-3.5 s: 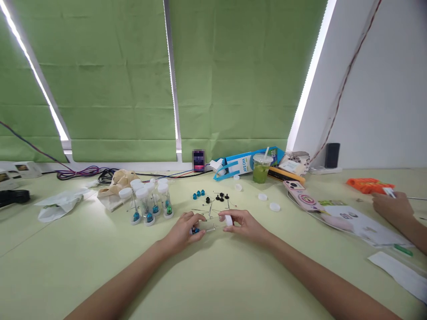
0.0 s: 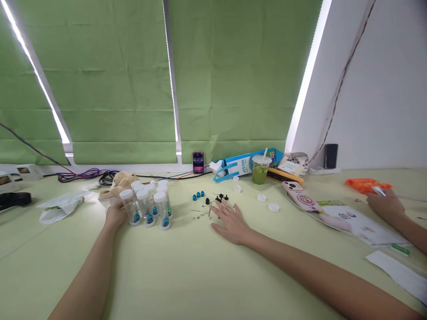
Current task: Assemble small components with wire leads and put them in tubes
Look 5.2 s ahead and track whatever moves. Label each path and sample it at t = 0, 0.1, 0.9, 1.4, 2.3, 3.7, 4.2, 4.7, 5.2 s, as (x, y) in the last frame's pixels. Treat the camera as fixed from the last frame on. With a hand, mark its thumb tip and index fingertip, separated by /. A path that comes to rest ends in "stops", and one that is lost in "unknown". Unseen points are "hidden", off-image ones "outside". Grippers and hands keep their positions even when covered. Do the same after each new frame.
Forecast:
blue component with upright wire: (194, 197) (194, 197) (198, 195) (195, 199) (197, 201) (203, 206) (204, 209) (208, 210) (203, 210)
left hand: (131, 205)/(130, 204) (122, 200)/(121, 199) (199, 200)/(203, 192) (193, 203)/(198, 200) (197, 205)/(201, 201) (206, 209)/(208, 205) (207, 211)/(211, 208) (216, 214)/(216, 214) (208, 201)/(209, 205)
right hand: (213, 225)/(212, 207) (209, 224)/(206, 206) (211, 219)/(209, 220) (213, 221)/(209, 221) (214, 214)/(216, 215) (223, 205)/(219, 207) (222, 205)/(217, 206) (222, 203)/(217, 205) (221, 208)/(221, 206)

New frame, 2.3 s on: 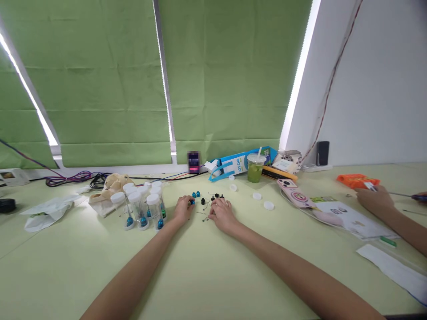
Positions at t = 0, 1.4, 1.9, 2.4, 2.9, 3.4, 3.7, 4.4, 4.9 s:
blue component with upright wire: (192, 202) (198, 206) (199, 209) (203, 211) (198, 211) (195, 206) stops
left hand: (192, 205)/(196, 202) (201, 210)/(203, 206) (203, 212)/(207, 209) (211, 214)/(212, 214) (203, 201)/(204, 206) (199, 198)/(200, 201) stops
right hand: (210, 214)/(212, 215) (218, 204)/(214, 207) (217, 205)/(212, 206) (217, 203)/(213, 205) (216, 208)/(216, 206) (220, 214)/(220, 216) (224, 215)/(221, 218) (214, 213)/(215, 215) (217, 206)/(215, 210)

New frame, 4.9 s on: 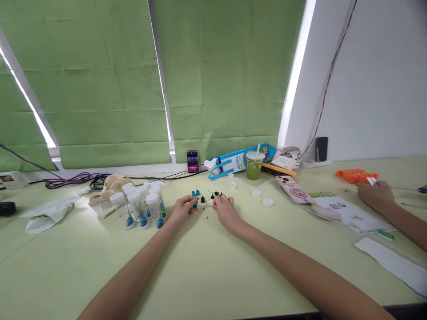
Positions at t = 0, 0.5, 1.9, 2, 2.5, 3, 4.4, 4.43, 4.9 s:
right hand: (217, 204)/(214, 208) (220, 210)/(212, 210) (216, 220)/(210, 220) (216, 221)/(209, 220) (216, 220)/(210, 223) (216, 221)/(208, 222) (216, 220)/(207, 218) (216, 220)/(207, 219) (212, 217)/(207, 221)

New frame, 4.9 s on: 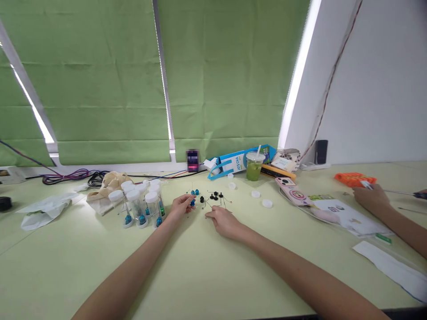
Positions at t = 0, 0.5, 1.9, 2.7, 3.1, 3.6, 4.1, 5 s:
blue component with upright wire: (193, 203) (193, 201) (204, 203) (205, 204) (206, 204) (206, 204) (207, 206) (208, 207)
thin metal wire pin: hidden hidden (208, 199) (209, 201) (209, 202) (211, 205) (214, 207) (214, 208)
left hand: (195, 196)/(196, 197) (194, 195)/(196, 196) (203, 204)/(208, 200) (205, 203)/(209, 199) (204, 204)/(208, 199) (204, 205)/(206, 203) (206, 208)/(207, 205) (207, 209)/(208, 205)
right hand: (211, 217)/(206, 221) (213, 208)/(211, 209) (219, 207)/(207, 198) (218, 206)/(206, 198) (218, 206)/(206, 200) (217, 206)/(209, 205) (216, 204)/(214, 207) (216, 203)/(215, 207)

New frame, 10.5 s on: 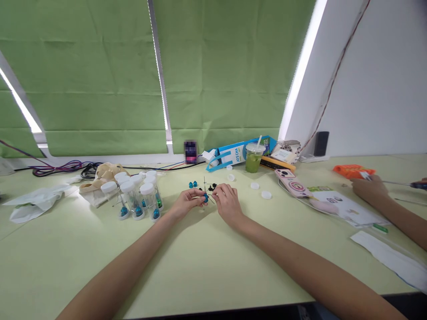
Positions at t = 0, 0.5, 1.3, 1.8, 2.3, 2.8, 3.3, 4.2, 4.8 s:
blue component with upright wire: (206, 198) (206, 198) (207, 198) (206, 198) (206, 199) (206, 198) (196, 186) (201, 193) (200, 193)
thin metal wire pin: (212, 199) (211, 200) (212, 200) (212, 199) (211, 200) (211, 200) (226, 192) (207, 189) (206, 192)
left hand: (205, 199)/(206, 196) (206, 199)/(207, 196) (206, 200)/(207, 196) (206, 200)/(207, 197) (206, 200)/(207, 196) (205, 198)/(206, 195) (197, 190)/(196, 187) (201, 194)/(201, 191) (201, 194)/(201, 193)
right hand: (215, 194)/(213, 196) (215, 195)/(213, 196) (215, 195)/(213, 196) (214, 195)/(213, 198) (213, 195)/(213, 198) (215, 194)/(214, 197) (223, 191)/(223, 187) (212, 194)/(207, 194) (211, 193)/(206, 194)

